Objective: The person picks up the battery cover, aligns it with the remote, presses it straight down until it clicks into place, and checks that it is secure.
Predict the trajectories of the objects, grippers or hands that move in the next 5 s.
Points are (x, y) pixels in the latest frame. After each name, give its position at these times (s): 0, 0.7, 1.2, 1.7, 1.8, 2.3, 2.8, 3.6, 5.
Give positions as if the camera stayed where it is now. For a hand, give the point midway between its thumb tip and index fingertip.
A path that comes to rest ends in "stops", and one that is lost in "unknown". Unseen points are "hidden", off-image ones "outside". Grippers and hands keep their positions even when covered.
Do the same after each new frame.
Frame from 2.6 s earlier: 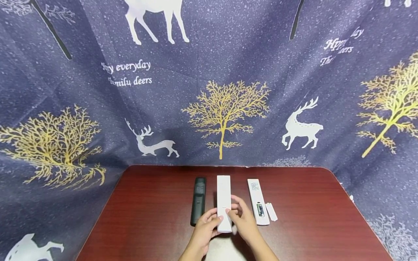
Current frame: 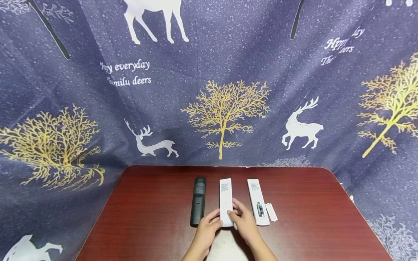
left hand: (221, 217) (221, 216) (223, 217) (224, 218) (223, 218) (223, 218) (222, 217) (223, 216) (240, 221)
right hand: (229, 206) (229, 205) (231, 206) (232, 207) (232, 207) (232, 207) (232, 207) (235, 207) (256, 204)

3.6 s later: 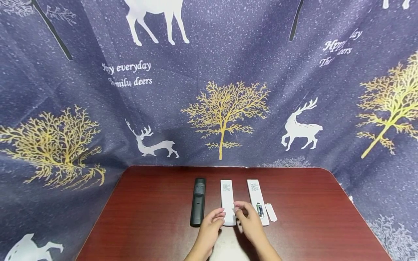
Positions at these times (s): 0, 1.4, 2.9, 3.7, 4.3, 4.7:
left hand: (223, 216) (239, 221) (249, 224) (253, 222) stops
right hand: (235, 207) (256, 204) (273, 208) stops

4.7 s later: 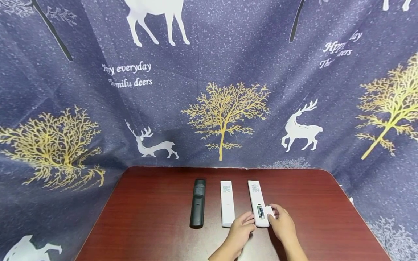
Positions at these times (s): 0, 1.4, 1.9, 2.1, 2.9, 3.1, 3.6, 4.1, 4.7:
white remote control: (258, 203) (257, 203) (257, 204) (257, 203) (257, 203) (256, 202) (254, 201) (251, 200) (245, 201)
white battery cover: (270, 212) (268, 213) (267, 214) (267, 214) (267, 213) (266, 212) (265, 212) (262, 210) (257, 212)
left hand: (254, 221) (258, 215) (257, 217) (257, 217) (257, 216) (256, 216) (254, 216) (250, 215) (244, 216)
right hand: (271, 211) (268, 212) (267, 213) (267, 213) (267, 212) (267, 211) (265, 211) (261, 209) (255, 210)

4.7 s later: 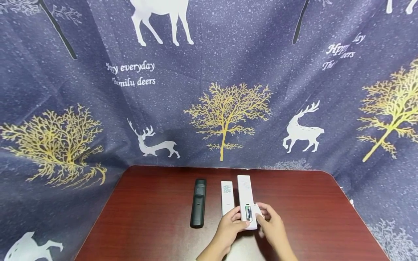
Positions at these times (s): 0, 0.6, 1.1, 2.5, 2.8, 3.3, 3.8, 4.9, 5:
white remote control: (246, 202) (240, 203) (234, 203) (229, 201) stops
white battery cover: (257, 212) (251, 213) (245, 213) (242, 209) (242, 207) (240, 206) (235, 208) (231, 211) (231, 212)
left hand: (245, 216) (238, 218) (232, 218) (226, 215) stops
right hand: (256, 211) (250, 211) (244, 211) (241, 205) (241, 203) (238, 201) (234, 203) (231, 208) (231, 208)

